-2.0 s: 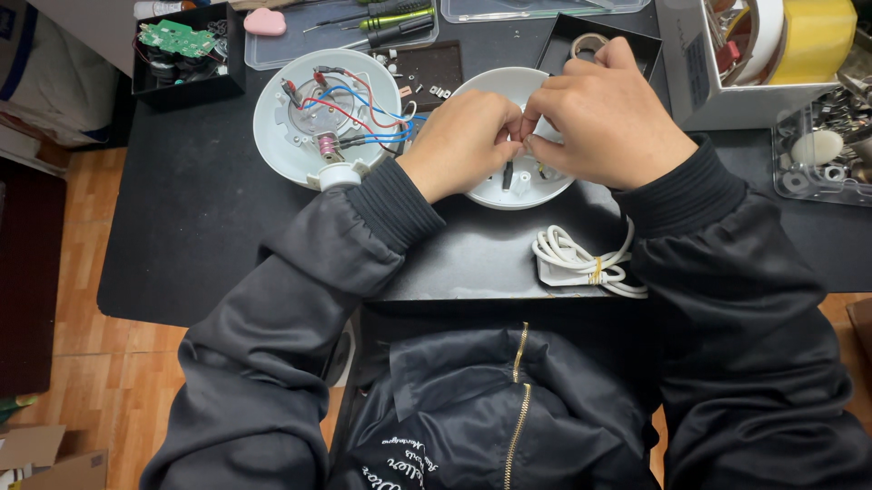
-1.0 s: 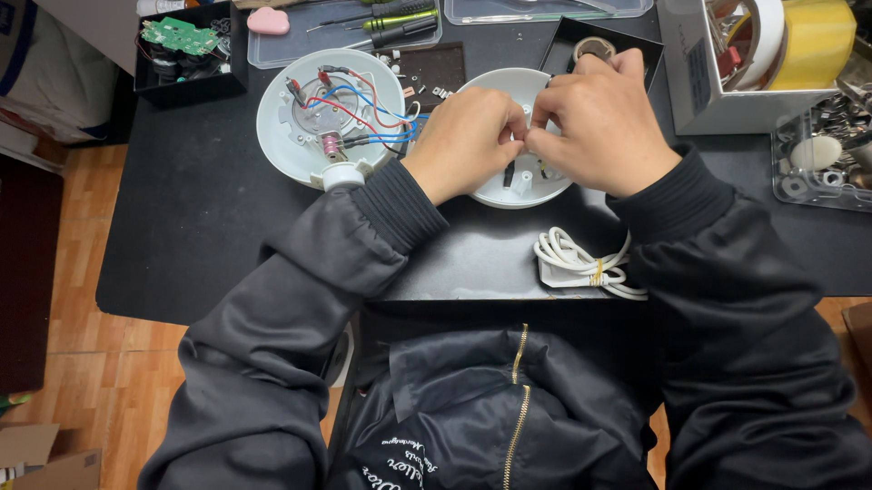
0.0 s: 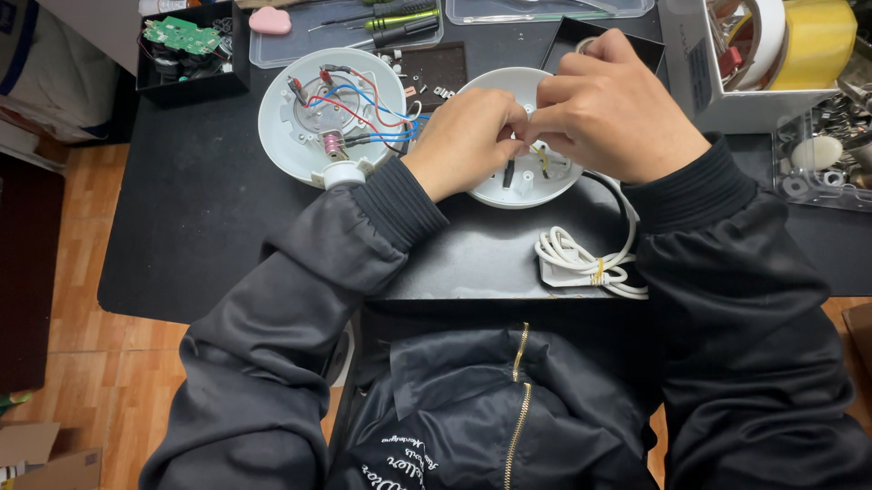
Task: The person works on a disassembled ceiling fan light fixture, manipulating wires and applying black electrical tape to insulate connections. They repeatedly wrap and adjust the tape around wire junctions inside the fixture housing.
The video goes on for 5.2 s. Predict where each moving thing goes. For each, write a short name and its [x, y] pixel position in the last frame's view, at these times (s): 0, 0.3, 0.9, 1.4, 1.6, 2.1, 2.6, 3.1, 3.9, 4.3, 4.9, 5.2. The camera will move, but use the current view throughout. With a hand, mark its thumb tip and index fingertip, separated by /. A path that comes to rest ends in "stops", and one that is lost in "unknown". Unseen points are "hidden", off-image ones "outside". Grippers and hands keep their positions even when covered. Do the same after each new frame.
right hand: [536, 112]/[540, 137] [524, 112]/[538, 135] [531, 121]/[545, 132] [528, 122]/[546, 130] [527, 120]/[540, 130] [533, 124]/[543, 136] [538, 135]/[542, 140] [540, 140]/[539, 148] [533, 122]/[552, 139] [535, 139]/[542, 145] [529, 136]/[553, 150] [522, 138]/[551, 154]

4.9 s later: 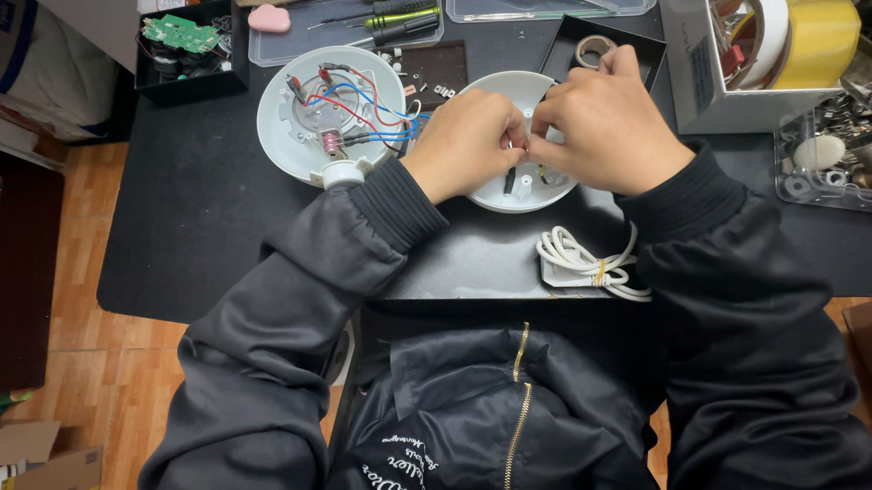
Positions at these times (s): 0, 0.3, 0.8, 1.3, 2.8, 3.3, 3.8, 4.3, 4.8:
right hand: [529, 135]/[553, 148] [522, 137]/[551, 152] [552, 125]/[538, 142] [530, 121]/[557, 136] [529, 141]/[547, 146] [534, 141]/[540, 145] [535, 135]/[547, 148] [543, 124]/[564, 152] [538, 130]/[546, 145]

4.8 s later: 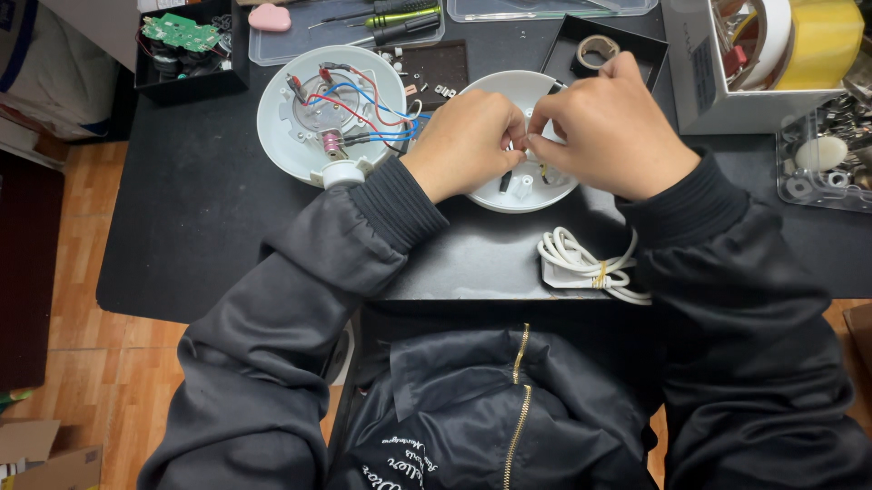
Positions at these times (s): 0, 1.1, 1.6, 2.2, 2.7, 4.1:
right hand: [539, 130]/[547, 145] [529, 134]/[549, 136] [528, 148]/[540, 144] [524, 151]/[549, 155] [546, 117]/[555, 150] [529, 135]/[554, 140]

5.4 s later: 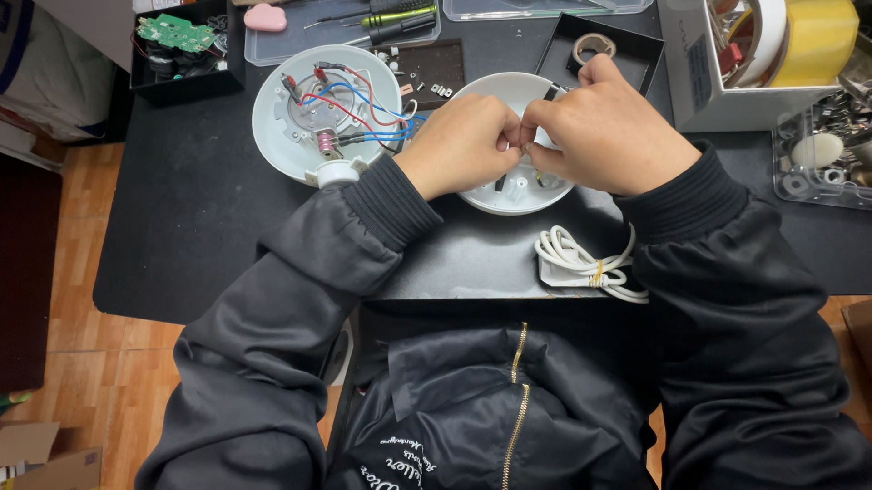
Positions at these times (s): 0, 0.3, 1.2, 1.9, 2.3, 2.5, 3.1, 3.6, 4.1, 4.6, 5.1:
right hand: [536, 138]/[549, 135] [536, 140]/[548, 135] [542, 138]/[535, 139] [539, 140]/[538, 144] [533, 143]/[539, 143] [544, 141]/[536, 146] [539, 146]/[538, 149] [536, 138]/[545, 140] [536, 143]/[547, 146] [537, 144]/[545, 144] [535, 138]/[540, 138]

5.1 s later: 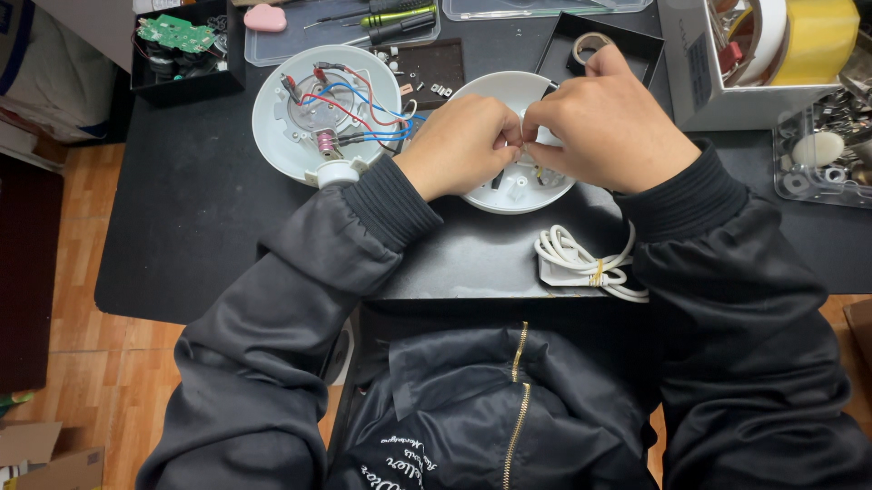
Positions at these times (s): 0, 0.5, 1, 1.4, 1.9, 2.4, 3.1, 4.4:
right hand: [535, 137]/[540, 137] [533, 135]/[536, 134] [529, 134]/[548, 149] [531, 131]/[552, 155] [533, 143]/[545, 147] [531, 137]/[538, 149] [529, 139]/[536, 147] [529, 132]/[546, 156]

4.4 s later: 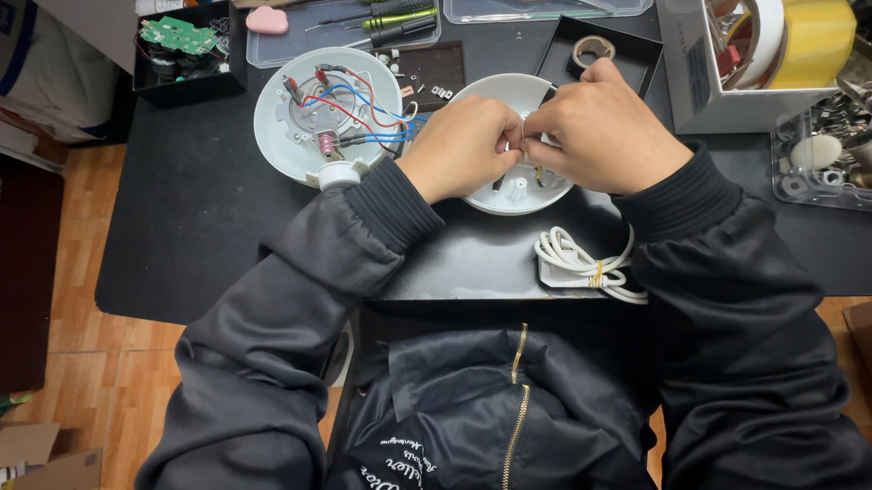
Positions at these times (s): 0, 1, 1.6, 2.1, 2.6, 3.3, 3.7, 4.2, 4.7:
right hand: [529, 134]/[546, 158] [522, 147]/[533, 148] [527, 133]/[560, 151] [532, 142]/[535, 145] [566, 90]/[546, 98] [645, 33]/[625, 26] [590, 85]/[576, 79] [585, 96]/[585, 91] [596, 82]/[597, 81]

